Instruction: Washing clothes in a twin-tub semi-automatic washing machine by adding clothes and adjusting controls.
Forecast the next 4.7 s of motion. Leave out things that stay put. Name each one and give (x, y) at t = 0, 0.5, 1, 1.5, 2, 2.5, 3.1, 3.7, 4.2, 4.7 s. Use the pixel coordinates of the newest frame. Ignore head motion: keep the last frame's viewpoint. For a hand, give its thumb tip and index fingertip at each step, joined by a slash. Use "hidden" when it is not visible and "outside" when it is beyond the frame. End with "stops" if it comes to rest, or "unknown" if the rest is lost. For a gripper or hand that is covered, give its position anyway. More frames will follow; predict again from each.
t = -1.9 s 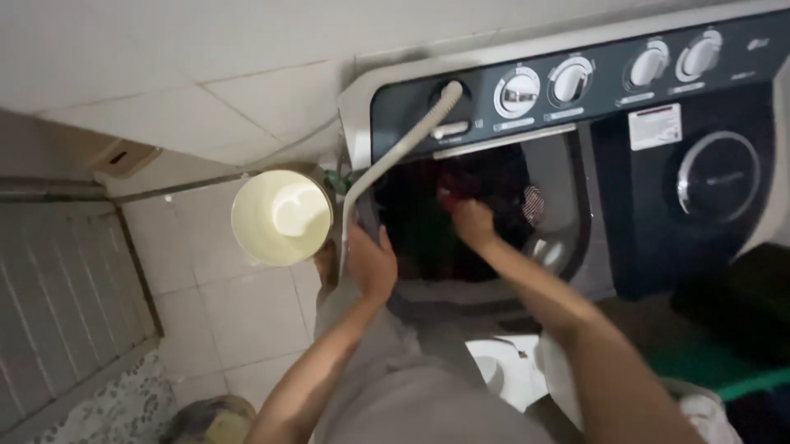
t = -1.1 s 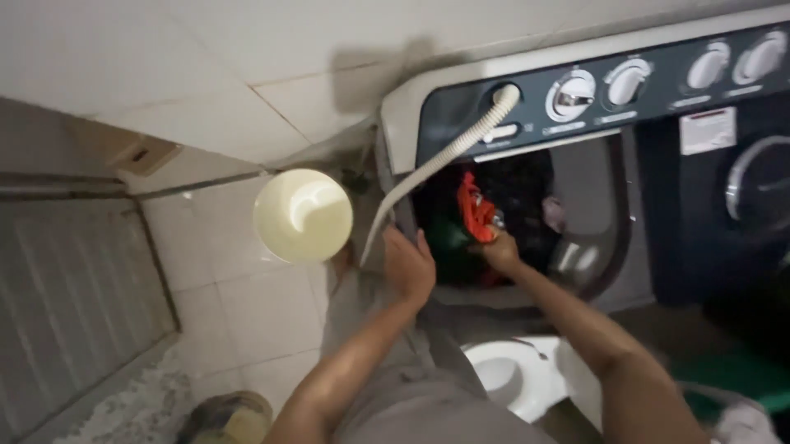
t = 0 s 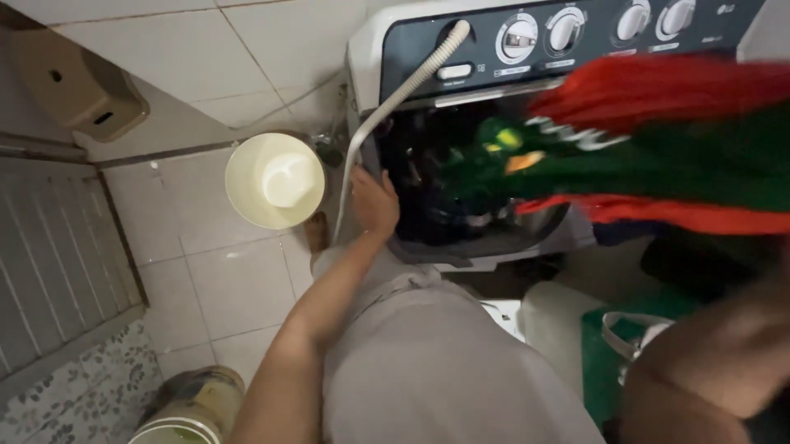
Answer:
red garment: hidden hidden (605, 140) (488, 127) stops
green garment with white lettering: hidden hidden hidden (422, 174) (422, 174) (422, 174) (422, 174) (422, 174) (453, 179) (507, 113)
left hand: (385, 171)/(358, 164) (383, 166)/(357, 160) (381, 165)/(357, 161) (380, 160)/(353, 153) (381, 158)/(355, 153) (378, 157)/(351, 152) (377, 158)/(351, 150) (379, 147)/(350, 136) (381, 147)/(354, 135) (385, 153)/(359, 146)

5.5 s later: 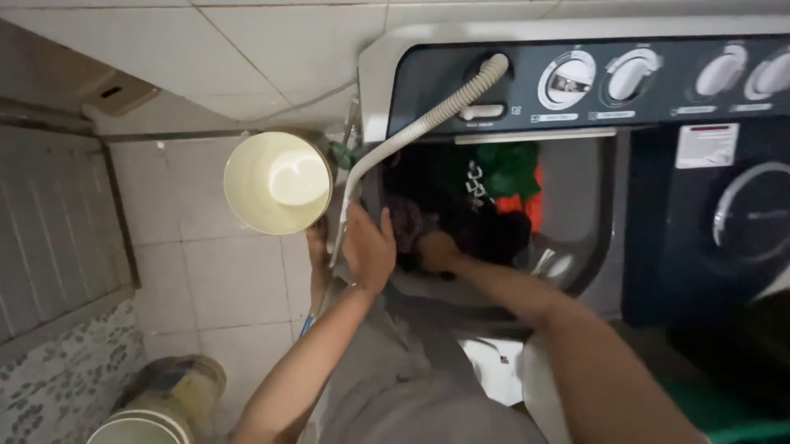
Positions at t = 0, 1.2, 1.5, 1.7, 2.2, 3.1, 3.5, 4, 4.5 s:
right hand: (426, 256)/(427, 252) (568, 273)/(591, 256) (569, 277)/(579, 266) (569, 277)/(574, 268) (568, 277)/(569, 272) (566, 274)/(567, 270) (567, 273)/(568, 269) (564, 272)/(578, 262) (415, 234)/(413, 208)

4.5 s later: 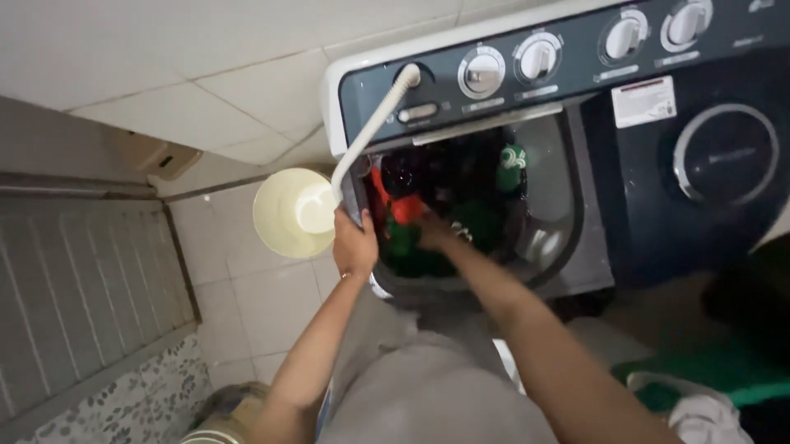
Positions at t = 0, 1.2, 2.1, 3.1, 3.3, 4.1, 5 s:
brown-pink patterned garment: hidden (436, 204) (452, 214) stops
right hand: (411, 240)/(407, 218) (439, 211)/(446, 214) (546, 240)/(548, 197) (515, 273)/(512, 270) stops

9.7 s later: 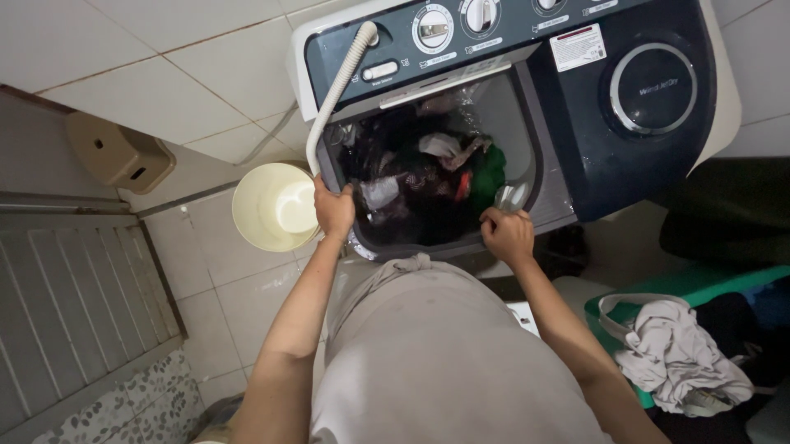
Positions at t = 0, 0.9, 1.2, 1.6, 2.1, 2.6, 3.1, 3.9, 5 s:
brown-pink patterned garment: (422, 179) (422, 179) (422, 179) (422, 179) (417, 152) (452, 161) (417, 145) stops
black garment: (386, 193) (386, 193) (386, 193) (386, 193) (386, 193) (386, 193) (386, 193) (421, 151) (456, 152)
left hand: (349, 185)/(323, 172) (350, 184)/(323, 173) (349, 185)/(320, 173) (346, 186)/(316, 173) (346, 179)/(314, 161) stops
right hand: (488, 221)/(485, 221) (487, 221)/(484, 220) (487, 223)/(483, 222) (465, 215)/(467, 205) (428, 179)/(453, 163) (539, 163)/(539, 134) (397, 231)/(400, 193) (474, 178)/(474, 161) (470, 179)/(483, 145)

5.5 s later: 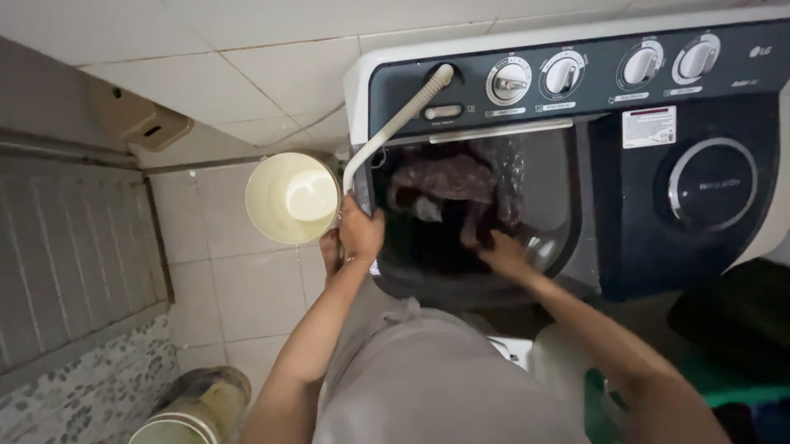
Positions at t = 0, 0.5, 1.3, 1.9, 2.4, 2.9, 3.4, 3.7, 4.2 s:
right hand: (481, 253)/(486, 237) (555, 253)/(560, 236) (518, 265)/(516, 261) stops

